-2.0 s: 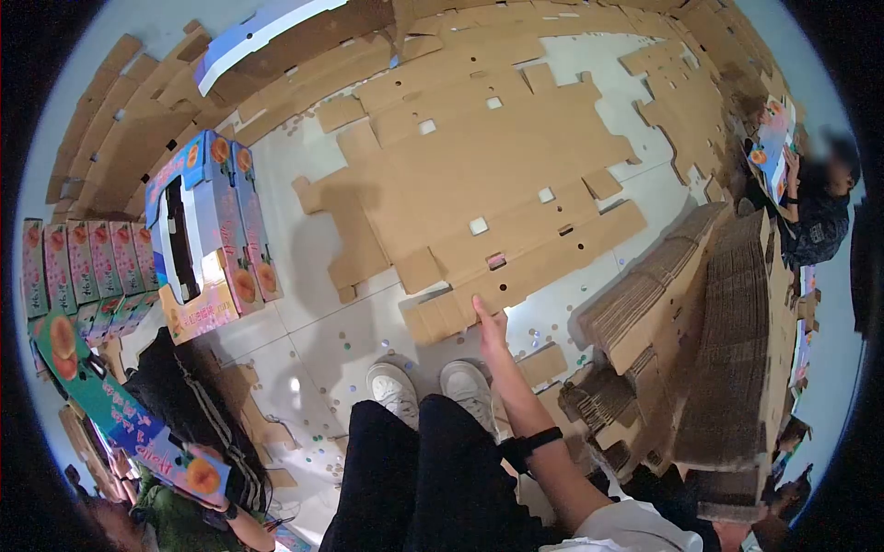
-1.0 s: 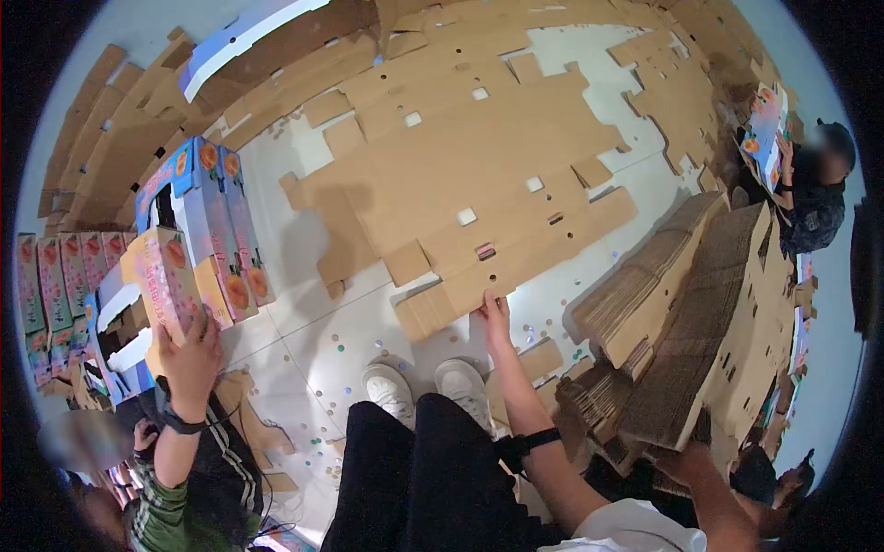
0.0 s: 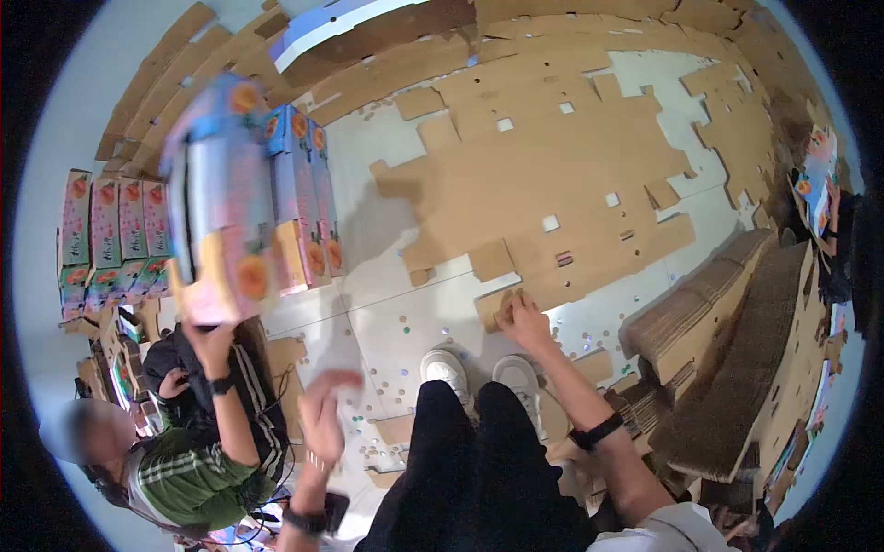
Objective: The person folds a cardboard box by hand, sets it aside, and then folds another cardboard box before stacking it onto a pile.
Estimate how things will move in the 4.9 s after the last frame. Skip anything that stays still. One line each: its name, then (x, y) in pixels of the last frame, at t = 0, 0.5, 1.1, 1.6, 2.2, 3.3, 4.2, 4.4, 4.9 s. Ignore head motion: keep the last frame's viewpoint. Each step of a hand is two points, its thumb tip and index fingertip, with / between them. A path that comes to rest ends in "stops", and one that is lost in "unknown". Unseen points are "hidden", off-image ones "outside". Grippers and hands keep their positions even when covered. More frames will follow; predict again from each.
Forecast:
blue and orange peach-print cardboard box: (218, 204) (237, 197) hidden hidden hidden hidden hidden hidden hidden
left hand: (333, 398)/(354, 387) (241, 245)/(232, 254) outside unknown
right hand: (503, 320)/(514, 304) (499, 321)/(513, 297) (578, 414)/(572, 404) unknown

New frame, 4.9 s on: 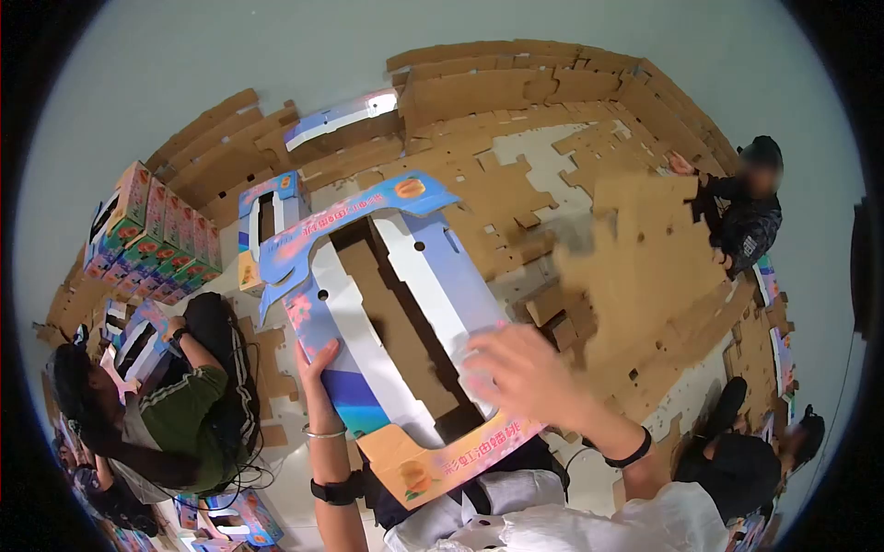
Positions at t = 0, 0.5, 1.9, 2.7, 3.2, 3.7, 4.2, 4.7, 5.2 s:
blue and orange peach-print cardboard box: (401, 335) (404, 326) (419, 341) (439, 332) (397, 352) (409, 296) (447, 184) (438, 213) (436, 226)
left hand: (326, 345)/(320, 326) (337, 344)/(319, 324) (326, 353)/(322, 326) (404, 450)/(349, 386) (300, 516)/(281, 493) (255, 421)/(250, 399) (343, 330)/(350, 292) (339, 331)/(352, 321) (345, 334)/(356, 326)
right hand: (466, 387)/(476, 375) (383, 445)/(401, 410) (513, 394)/(534, 318) (596, 347)/(591, 316) (580, 376)/(575, 365) (573, 343)/(569, 336) (480, 268)/(485, 273) (451, 257)/(454, 258) (438, 285)/(440, 288)

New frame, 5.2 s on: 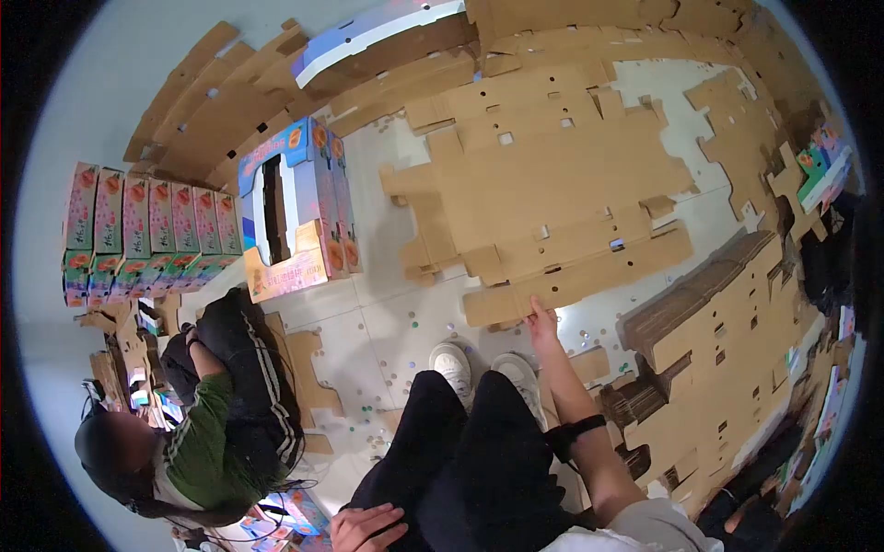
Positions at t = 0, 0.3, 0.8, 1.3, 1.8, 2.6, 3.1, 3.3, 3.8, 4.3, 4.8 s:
blue and orange peach-print cardboard box: (532, 193) (547, 188) (549, 194) (530, 199) outside stops
blue and orange peach-print cardboard box: (283, 210) (283, 210) (283, 210) (283, 210) (283, 210) (285, 210) (315, 295) (305, 338) hidden outside outside
left hand: (383, 542)/(401, 526) (382, 538)/(402, 522) (389, 541)/(403, 522) (384, 542)/(397, 526) (381, 534)/(376, 533) (299, 290)/(289, 253) (355, 378)/(333, 344) (340, 391)/(305, 356) unknown
right hand: (532, 295)/(534, 296) (548, 300)/(544, 308) (542, 310)/(536, 319) (535, 294)/(533, 292) (511, 327)/(515, 334) (518, 305)/(522, 299) (533, 369)/(530, 366) (527, 385)/(523, 383) (584, 460)/(582, 450) (708, 537)/(705, 512) outside

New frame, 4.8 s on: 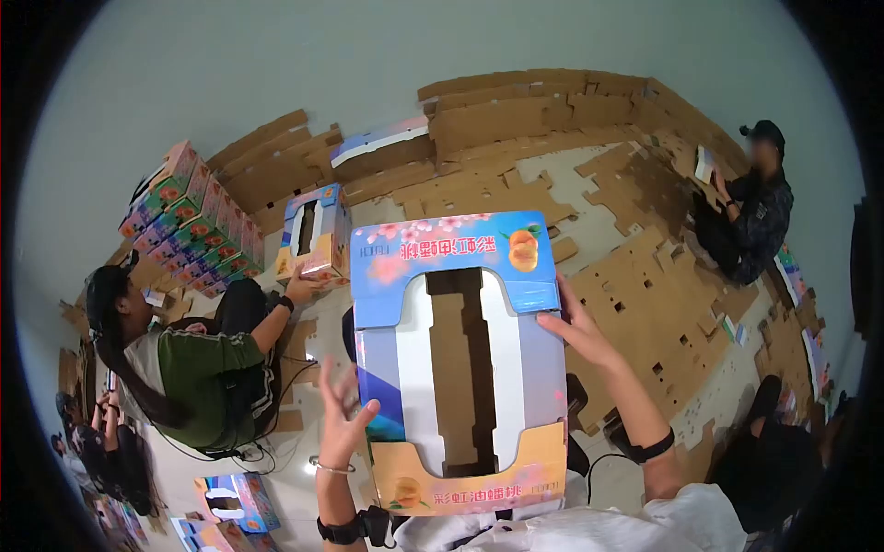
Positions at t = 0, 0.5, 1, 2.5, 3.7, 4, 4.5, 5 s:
blue and orange peach-print cardboard box: (460, 366) (463, 368) (449, 346) (451, 348) (456, 340) (454, 337) (460, 307) (460, 303)
left hand: (381, 405)/(336, 365) (405, 455)/(374, 415) (401, 418)/(375, 391) (408, 412)/(388, 395) (414, 396)/(400, 379) (413, 396)/(402, 378) (426, 369)/(403, 355) (418, 366)/(417, 355)
right hand: (541, 320)/(549, 267) (577, 337)/(583, 284) (523, 291)/(527, 260) (529, 271)/(523, 247) (558, 377)/(571, 385) (549, 370)/(559, 368) (427, 409)/(441, 387) (417, 408)/(431, 403)

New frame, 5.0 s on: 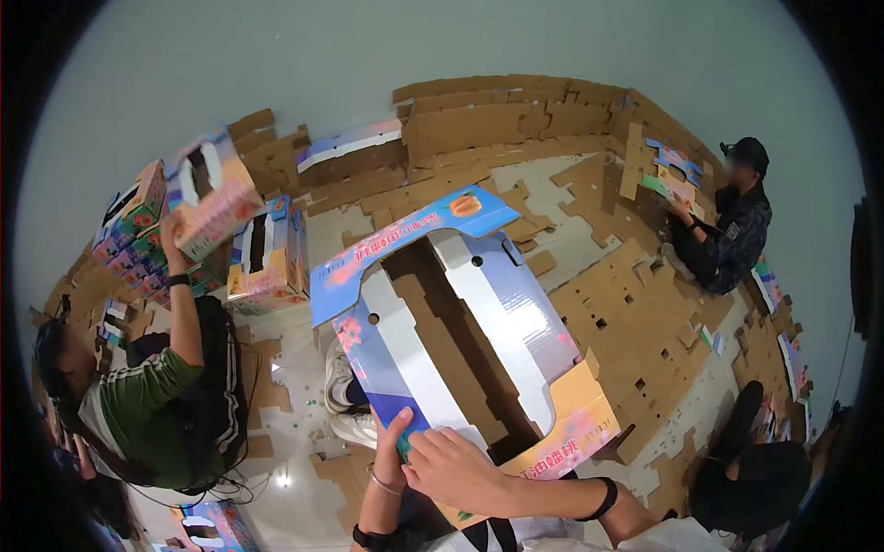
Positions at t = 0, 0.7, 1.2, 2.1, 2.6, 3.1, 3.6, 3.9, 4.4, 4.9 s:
blue and orange peach-print cardboard box: (456, 352) (452, 358) (444, 367) (472, 355) (441, 350) (426, 364) (420, 349) (412, 345) (423, 350) (430, 348)
left hand: (406, 416)/(401, 400) (392, 415)/(396, 398) (374, 419)/(365, 401) (451, 457)/(463, 416) (330, 464)/(313, 428) (298, 503)/(298, 488) (310, 496)/(309, 489) (310, 487)/(306, 482) (273, 498)/(254, 478) (348, 497)/(352, 492)
right hand: (411, 469)/(427, 464) (497, 545)/(477, 541) (533, 418)/(522, 353) (608, 368)/(594, 341) (605, 365)/(603, 338) (588, 380)/(583, 369) (584, 379)/(581, 372) (579, 372)/(573, 366) (594, 376)/(594, 367) (588, 382)/(588, 377)

